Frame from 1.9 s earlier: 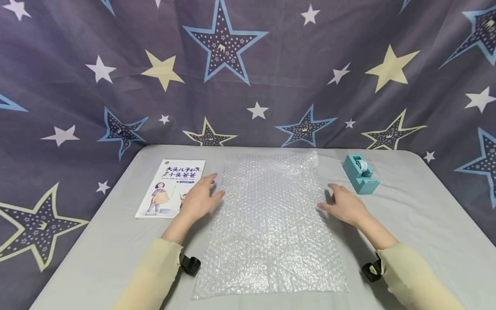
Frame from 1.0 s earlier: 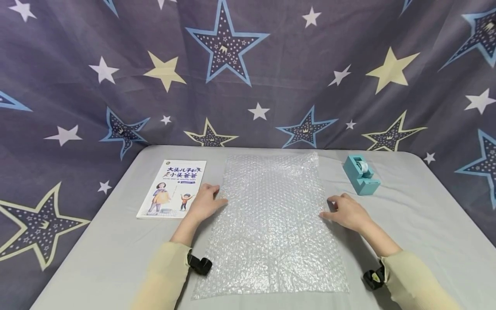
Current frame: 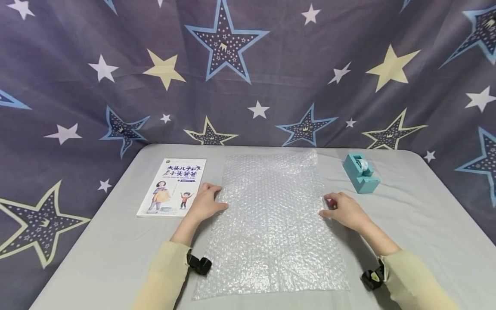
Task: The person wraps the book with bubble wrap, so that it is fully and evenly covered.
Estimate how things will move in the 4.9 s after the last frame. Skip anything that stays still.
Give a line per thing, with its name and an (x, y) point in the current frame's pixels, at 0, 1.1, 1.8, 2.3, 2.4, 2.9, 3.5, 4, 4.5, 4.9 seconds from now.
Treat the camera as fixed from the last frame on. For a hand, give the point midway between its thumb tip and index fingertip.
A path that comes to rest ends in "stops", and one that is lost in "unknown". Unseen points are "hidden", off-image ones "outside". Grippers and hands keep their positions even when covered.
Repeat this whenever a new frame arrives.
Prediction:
left hand: (220, 195) (218, 195) (219, 200) (219, 206) (219, 207) (219, 212) (221, 220) (224, 225) stops
right hand: (317, 204) (318, 195) (316, 192) (317, 190) (317, 190) (317, 189) (315, 185) (312, 180) stops

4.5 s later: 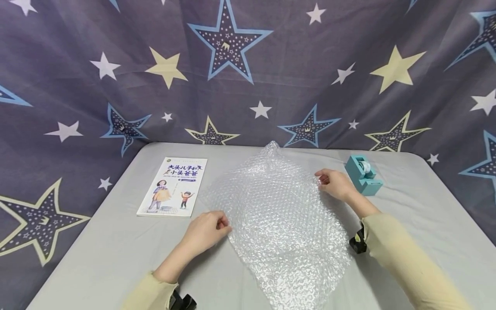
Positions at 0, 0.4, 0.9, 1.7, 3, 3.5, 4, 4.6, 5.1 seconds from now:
left hand: (224, 227) (222, 228) (225, 221) (220, 218) (184, 187) (171, 186) (159, 187) (155, 192) (152, 194)
right hand: (312, 180) (312, 182) (312, 183) (310, 182) (247, 191) (221, 196) (203, 199) (195, 200) (191, 202)

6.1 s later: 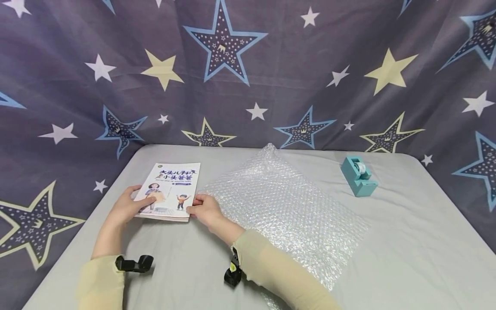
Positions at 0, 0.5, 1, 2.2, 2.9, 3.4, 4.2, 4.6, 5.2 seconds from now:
white illustrated children's book: (167, 190) (166, 186) (164, 180) (195, 174) (218, 179) (236, 183) (260, 191) (269, 195) (278, 200)
left hand: (145, 191) (141, 184) (139, 178) (168, 182) (189, 187) (203, 191) (228, 199) (237, 202) (248, 207)
right hand: (186, 203) (181, 201) (181, 191) (214, 177) (237, 182) (254, 183) (279, 192) (287, 196) (295, 200)

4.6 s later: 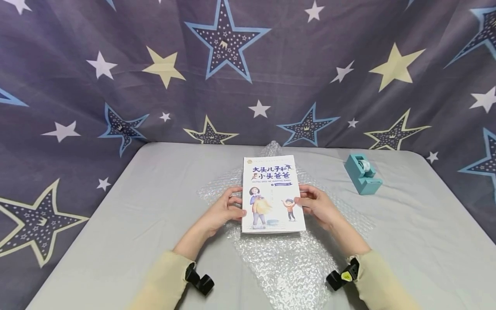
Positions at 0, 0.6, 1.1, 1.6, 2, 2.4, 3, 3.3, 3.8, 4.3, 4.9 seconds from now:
white illustrated children's book: (271, 193) (281, 199) (281, 203) (280, 205) (277, 204) stops
left hand: (240, 200) (251, 205) (252, 208) (251, 208) (249, 208) (247, 209) (245, 203) (244, 195) (248, 180) (245, 169) (246, 164)
right hand: (290, 194) (298, 199) (299, 202) (298, 204) (297, 204) (296, 204) (296, 196) (294, 190) (289, 177) (287, 170) (288, 165)

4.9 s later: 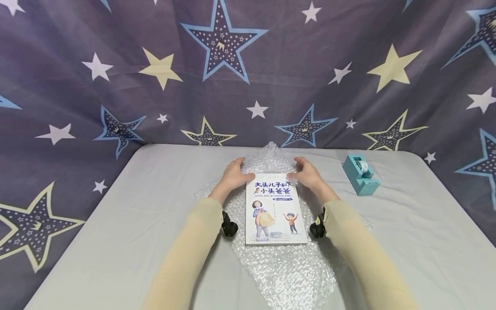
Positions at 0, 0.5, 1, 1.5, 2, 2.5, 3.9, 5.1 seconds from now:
left hand: (244, 165) (243, 163) (244, 163) (248, 169) (251, 170) (251, 181) (255, 188) (263, 188)
right hand: (286, 166) (287, 165) (288, 163) (286, 167) (282, 171) (284, 181) (282, 186) (279, 190)

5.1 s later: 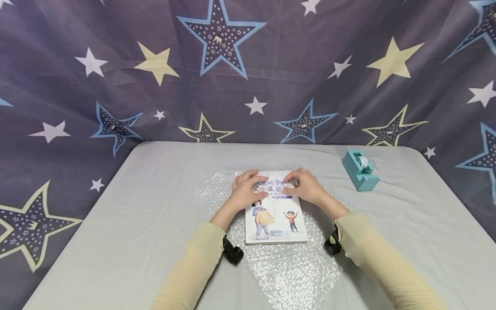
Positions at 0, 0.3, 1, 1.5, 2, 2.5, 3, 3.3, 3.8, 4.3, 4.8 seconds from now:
right hand: (278, 187) (278, 187) (279, 196) (283, 213) (286, 236) (290, 261) (294, 280) (295, 284) (298, 291) (297, 289) (296, 283)

